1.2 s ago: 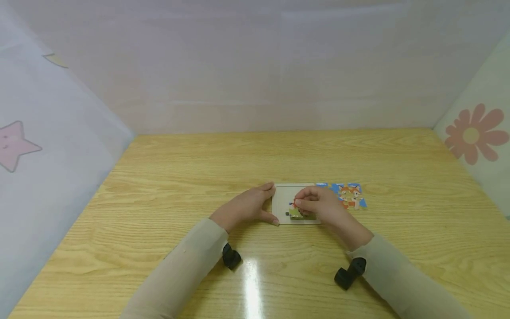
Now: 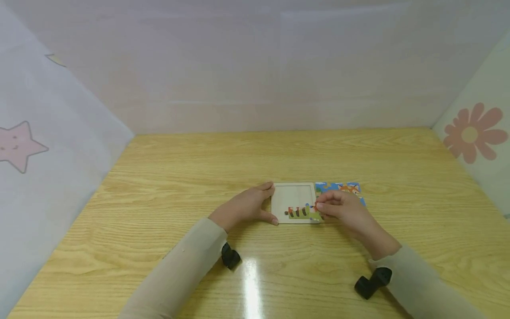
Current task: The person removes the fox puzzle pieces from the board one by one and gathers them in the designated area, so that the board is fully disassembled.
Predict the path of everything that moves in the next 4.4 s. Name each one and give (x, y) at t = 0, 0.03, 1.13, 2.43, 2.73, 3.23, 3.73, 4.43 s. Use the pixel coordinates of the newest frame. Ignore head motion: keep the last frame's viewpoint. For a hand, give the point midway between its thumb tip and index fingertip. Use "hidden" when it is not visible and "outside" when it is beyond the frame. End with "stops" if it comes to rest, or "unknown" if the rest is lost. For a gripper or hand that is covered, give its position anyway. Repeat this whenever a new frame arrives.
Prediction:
puzzle piece with orange fur and grass: (316, 214) (317, 214) (331, 217) (326, 219) (326, 220) (328, 220) (328, 220) hidden
right hand: (309, 206) (310, 206) (324, 209) (319, 211) (317, 208) (316, 198) (307, 195) (289, 205)

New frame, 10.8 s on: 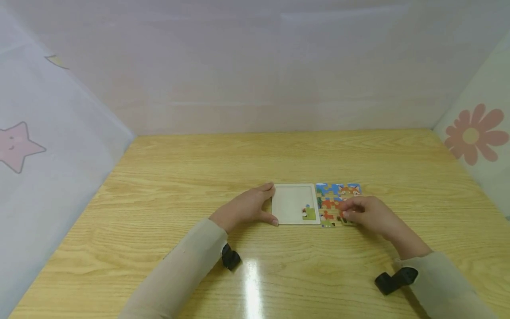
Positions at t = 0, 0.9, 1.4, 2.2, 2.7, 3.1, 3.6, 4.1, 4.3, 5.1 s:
right hand: (334, 212) (334, 216) (336, 214) (333, 193) (321, 190) (312, 196) (305, 204) (301, 208) (301, 210) (300, 216)

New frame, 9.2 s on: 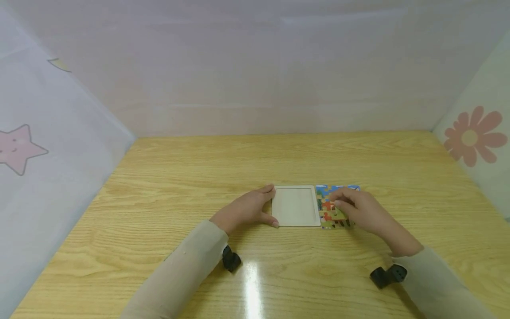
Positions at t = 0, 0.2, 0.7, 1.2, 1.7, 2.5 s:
green grass corner puzzle piece: (338, 214) (343, 215) (355, 216) (364, 221) stops
right hand: (326, 203) (331, 203) (344, 204) (352, 207) (354, 214) (354, 214)

